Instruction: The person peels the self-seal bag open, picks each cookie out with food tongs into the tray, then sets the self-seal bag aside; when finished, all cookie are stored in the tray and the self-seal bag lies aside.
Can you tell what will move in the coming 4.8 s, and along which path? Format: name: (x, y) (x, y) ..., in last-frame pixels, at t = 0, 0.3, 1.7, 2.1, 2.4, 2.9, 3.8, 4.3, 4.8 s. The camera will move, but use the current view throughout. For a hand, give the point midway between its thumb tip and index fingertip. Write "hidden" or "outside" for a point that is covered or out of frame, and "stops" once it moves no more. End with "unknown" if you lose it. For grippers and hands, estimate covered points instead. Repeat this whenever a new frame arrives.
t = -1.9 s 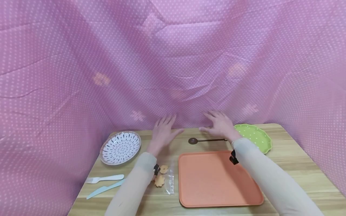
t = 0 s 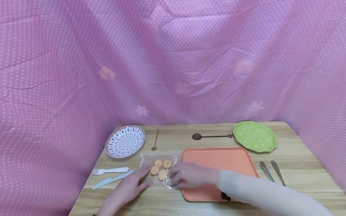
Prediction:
left hand: (148, 175) (149, 174) (149, 174) (149, 175) (149, 176) (148, 175) (148, 175) (148, 175) (154, 166)
right hand: (171, 187) (170, 187) (169, 188) (170, 187) (172, 186) (173, 185) (169, 172) (177, 169) (177, 171)

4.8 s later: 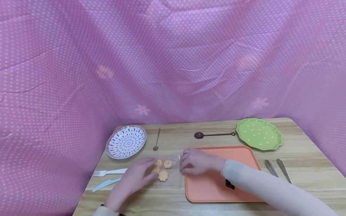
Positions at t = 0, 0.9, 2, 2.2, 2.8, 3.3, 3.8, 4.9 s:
metal food tongs: (278, 171) (278, 171) (278, 171) (283, 175) (256, 156) (194, 162) (182, 161) (216, 160)
round ring cookie: (168, 164) (168, 164) (168, 164) (168, 164) (168, 164) (168, 164) (168, 164) (199, 159)
right hand: (179, 172) (179, 174) (279, 178) (281, 183) (255, 163) (196, 165) (184, 162) (216, 163)

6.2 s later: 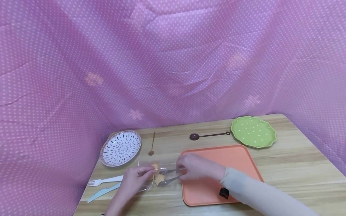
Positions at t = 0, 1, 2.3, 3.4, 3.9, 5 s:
metal food tongs: (174, 175) (216, 159) (176, 167) (171, 172) (210, 176) (182, 165)
flower-shaped cookie: (159, 179) (201, 160) (214, 157) stops
round scalloped cookie: (151, 176) (151, 176) (151, 176) (159, 177) (196, 180) (201, 185)
right hand: (177, 175) (218, 161) (180, 167) (174, 172) (211, 176) (185, 167)

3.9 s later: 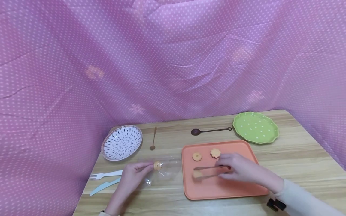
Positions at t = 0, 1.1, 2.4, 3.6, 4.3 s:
metal food tongs: (212, 172) (184, 161) (185, 163) (254, 169) (290, 172)
round scalloped cookie: (197, 175) (203, 181) stops
swirl cookie: (157, 166) (157, 166) (171, 164) (221, 173) (221, 173)
left hand: (151, 165) (152, 166) (151, 166) (152, 167) (157, 175)
right hand: (213, 172) (187, 163) (188, 164) (254, 171) (291, 183)

